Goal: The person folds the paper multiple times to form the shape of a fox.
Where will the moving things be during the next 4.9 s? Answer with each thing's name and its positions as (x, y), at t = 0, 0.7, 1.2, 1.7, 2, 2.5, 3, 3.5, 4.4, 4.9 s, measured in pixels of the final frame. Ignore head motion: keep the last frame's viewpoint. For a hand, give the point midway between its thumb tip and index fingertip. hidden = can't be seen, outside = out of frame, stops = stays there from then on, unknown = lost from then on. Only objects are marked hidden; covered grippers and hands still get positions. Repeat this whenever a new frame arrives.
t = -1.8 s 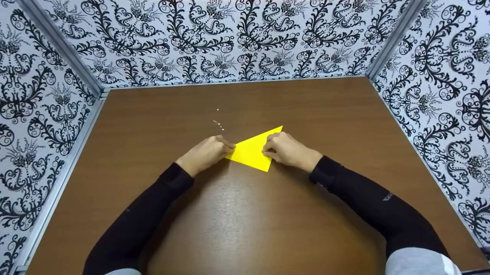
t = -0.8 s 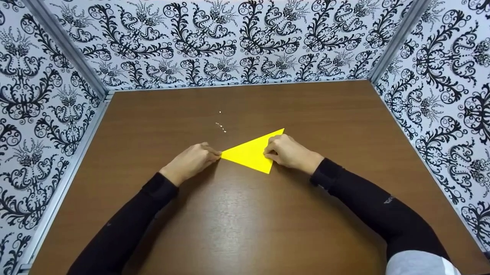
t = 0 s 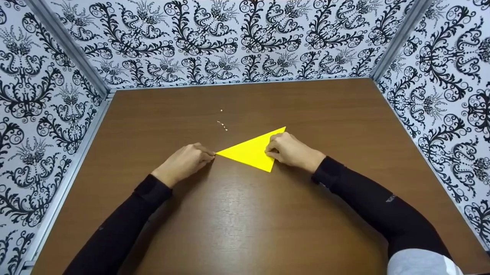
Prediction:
yellow origami paper: (256, 151) (256, 151) (255, 151) (256, 151) (256, 151) (258, 151) (259, 151) (259, 150) (260, 147) (256, 134)
left hand: (214, 162) (222, 153) (241, 158) (247, 162) (247, 163) (245, 162) (243, 161) (242, 161) (249, 151) (247, 120)
right hand: (268, 157) (268, 157) (268, 157) (268, 156) (268, 154) (276, 130) (276, 132) (278, 132) (281, 128) (281, 118)

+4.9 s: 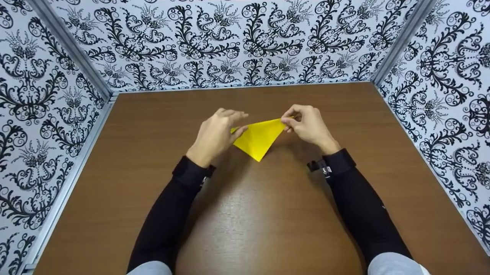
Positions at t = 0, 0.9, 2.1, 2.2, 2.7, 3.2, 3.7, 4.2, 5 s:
yellow origami paper: (258, 137) (258, 123) (261, 134) (261, 135) (261, 136) (260, 137) (257, 131) stops
left hand: (249, 124) (250, 118) (261, 127) (262, 127) (262, 128) (262, 128) (253, 122) stops
right hand: (283, 122) (286, 114) (266, 126) (266, 127) (266, 129) (266, 128) (276, 121) (290, 114) (295, 108)

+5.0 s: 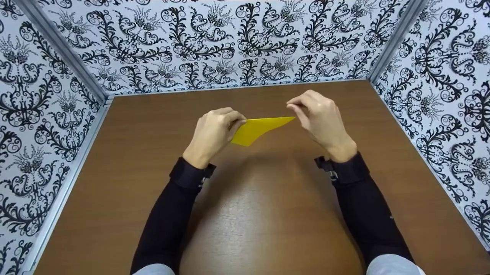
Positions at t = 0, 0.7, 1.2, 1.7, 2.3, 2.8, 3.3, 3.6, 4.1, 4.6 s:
yellow origami paper: (252, 129) (257, 134) (259, 134) (259, 135) (259, 129) (266, 122) (272, 118) (272, 118) (270, 123) (263, 131)
left hand: (246, 123) (256, 127) (259, 128) (260, 129) (252, 123) (235, 115) (224, 110) (222, 108) (224, 107) (243, 118)
right hand: (290, 108) (266, 126) (267, 129) (266, 129) (270, 125) (279, 118) (288, 113) (289, 113) (284, 117) (276, 125)

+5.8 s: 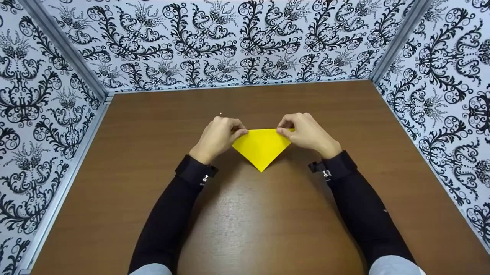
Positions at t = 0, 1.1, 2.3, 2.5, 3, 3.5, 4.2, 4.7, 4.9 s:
yellow origami paper: (262, 146) (266, 154) (266, 156) (264, 155) (263, 154) stops
left hand: (248, 134) (256, 153) (255, 158) stops
right hand: (279, 133) (282, 141) (272, 148) (272, 158) (269, 175) (270, 176) (271, 175) (267, 170) (267, 168)

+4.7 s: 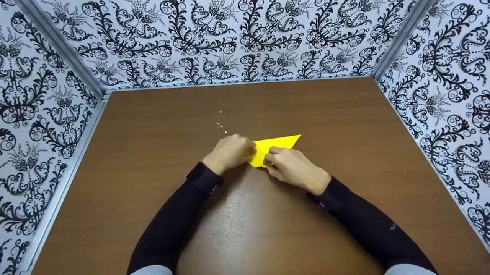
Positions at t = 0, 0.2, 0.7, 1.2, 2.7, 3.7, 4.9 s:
right hand: (268, 170) (268, 168) (268, 166) (267, 165) (265, 144) stops

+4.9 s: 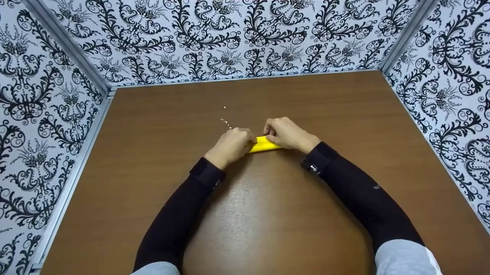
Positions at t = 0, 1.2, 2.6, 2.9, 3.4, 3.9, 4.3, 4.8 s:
left hand: (254, 146) (254, 147) (266, 149) (266, 150) (264, 154) stops

